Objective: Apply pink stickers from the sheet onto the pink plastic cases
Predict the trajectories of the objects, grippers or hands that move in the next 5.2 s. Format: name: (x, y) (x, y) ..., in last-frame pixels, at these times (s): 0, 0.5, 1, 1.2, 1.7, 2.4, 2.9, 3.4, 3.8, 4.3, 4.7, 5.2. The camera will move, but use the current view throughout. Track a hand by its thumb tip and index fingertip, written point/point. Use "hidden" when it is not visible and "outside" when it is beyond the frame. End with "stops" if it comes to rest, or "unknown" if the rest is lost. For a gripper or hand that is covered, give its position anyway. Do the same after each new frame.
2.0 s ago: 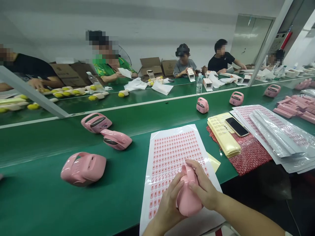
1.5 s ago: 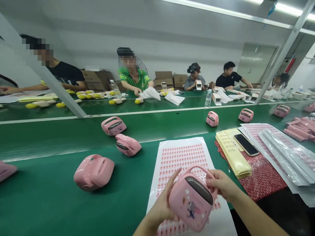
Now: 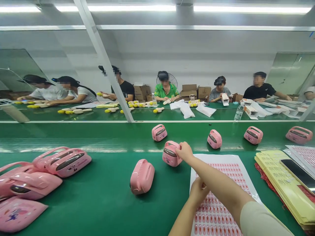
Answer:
pink plastic case with handle: (172, 154) (223, 183) (222, 198) (223, 199) (227, 201) (254, 212) (252, 211) (223, 209) (211, 215) (222, 221) (247, 233) (245, 235)
left hand: (213, 186)/(210, 183) (220, 190)/(218, 174) (202, 187)/(211, 181) (203, 187)/(212, 183) (211, 188)/(215, 182) (235, 199)/(221, 182) (236, 199)/(220, 183) (208, 205)/(206, 189) (190, 206)/(199, 194) (199, 213)/(213, 199) (218, 222)/(234, 210) (217, 227)/(230, 208)
right hand: (177, 150)/(180, 151) (224, 175)/(230, 184) (288, 182)/(286, 181) (284, 179)/(282, 180) (285, 180)/(287, 182) (262, 211)/(261, 213) (254, 214)/(252, 216) (281, 176)/(283, 179) (269, 222)/(263, 210) outside (256, 230)/outside (257, 234)/outside

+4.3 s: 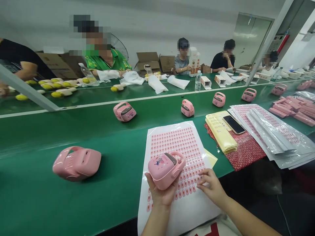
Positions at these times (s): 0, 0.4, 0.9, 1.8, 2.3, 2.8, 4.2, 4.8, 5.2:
pink plastic case with handle: (165, 170) (176, 169) (175, 172) (177, 172) (176, 172) (171, 175) (181, 188) stops
left hand: (146, 172)/(162, 159) (160, 172)/(177, 160) (160, 175)/(176, 160) (163, 174)/(180, 159) (161, 174)/(177, 164) (157, 177)/(168, 164) (183, 204)/(176, 172) (182, 205)/(173, 172) (181, 206)/(171, 172)
right hand: (197, 182)/(198, 185) (186, 166)/(187, 171) (187, 168)/(186, 173) (188, 168)/(187, 174) (187, 170)/(185, 168) (194, 166)/(192, 156) (185, 180)/(186, 182) (186, 186)/(177, 178) (185, 187)/(178, 179)

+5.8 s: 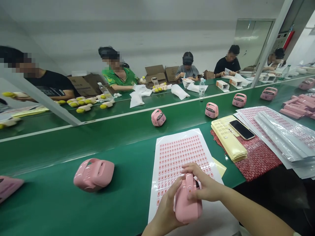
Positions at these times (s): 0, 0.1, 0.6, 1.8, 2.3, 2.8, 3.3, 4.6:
pink plastic case with handle: (188, 201) (188, 201) (188, 164) (196, 111) stops
pink plastic case with handle: (158, 117) (158, 117) (158, 117) (158, 117) (170, 139) (175, 167) (177, 167) (189, 173)
left hand: (191, 216)/(180, 182) (192, 213)/(183, 183) (163, 161)/(176, 149) (180, 156)/(183, 155) (164, 157)/(173, 147) (169, 165)/(176, 158) (168, 165)/(172, 158) (180, 166)/(178, 158)
right hand: (186, 203)/(181, 175) (185, 189)/(181, 175) (189, 151)/(196, 153) (161, 116)/(162, 114) (181, 130)/(182, 137) (226, 136)/(222, 136) (227, 135)/(227, 138) (213, 145)/(215, 148)

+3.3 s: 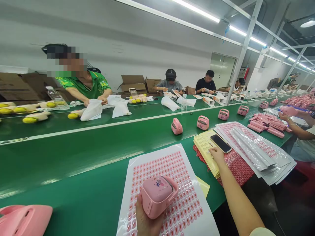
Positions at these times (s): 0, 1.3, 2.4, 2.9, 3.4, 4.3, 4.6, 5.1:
pink plastic case with handle: (157, 196) (173, 200) (157, 205) (145, 214) (146, 210) (147, 227) (148, 225) (151, 218)
left hand: (144, 194)/(150, 182) (160, 193)/(158, 181) (136, 202)/(145, 191) (120, 217)/(135, 196) (124, 225)/(142, 192) outside/(141, 208) outside/(140, 209) outside/(146, 200)
right hand: (209, 149)/(209, 152) (197, 162)/(198, 164) (215, 138)/(213, 138) (210, 142)/(209, 139) (187, 234)/(182, 231) outside outside/(182, 234) outside/(181, 234)

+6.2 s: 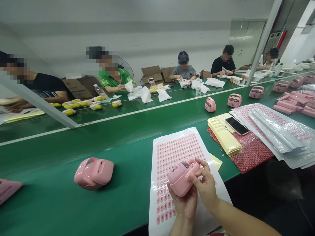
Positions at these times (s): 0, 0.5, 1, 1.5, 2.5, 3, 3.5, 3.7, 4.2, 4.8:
pink plastic case with handle: (183, 177) (181, 177) (183, 179) (159, 182) (193, 196) (194, 197) (193, 197) (193, 199) (188, 172) (184, 111)
left hand: (171, 184)/(185, 169) (170, 183)/(186, 164) (169, 184)/(186, 167) (148, 188)/(158, 167) (194, 209)/(185, 182) (196, 209)/(185, 181) (196, 206)/(185, 181) (195, 206)/(185, 184) (174, 189)/(166, 153) (179, 159)/(182, 157)
right hand: (190, 174)/(193, 180) (187, 182)/(186, 173) (188, 175)/(191, 160) (197, 202)/(192, 197) (193, 186)/(194, 189) (194, 186)/(197, 189) (194, 199)/(193, 173) (192, 187)/(187, 170) (192, 156)/(198, 160) (179, 109)/(181, 109)

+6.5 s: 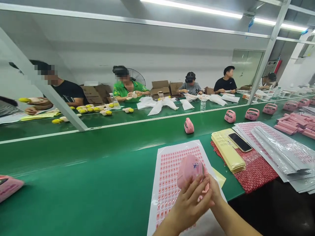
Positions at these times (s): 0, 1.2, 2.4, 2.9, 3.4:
pink plastic case with handle: (192, 174) (182, 181) (184, 179) (189, 176) (189, 176)
left hand: (205, 200)/(212, 193) (173, 177)/(175, 169) (173, 175)/(178, 168) (180, 172)/(184, 166) (181, 172)/(184, 167)
right hand: (202, 172)/(197, 172) (228, 142)/(229, 142) (224, 139)/(223, 143) (192, 171)/(193, 172) (192, 172)/(193, 174)

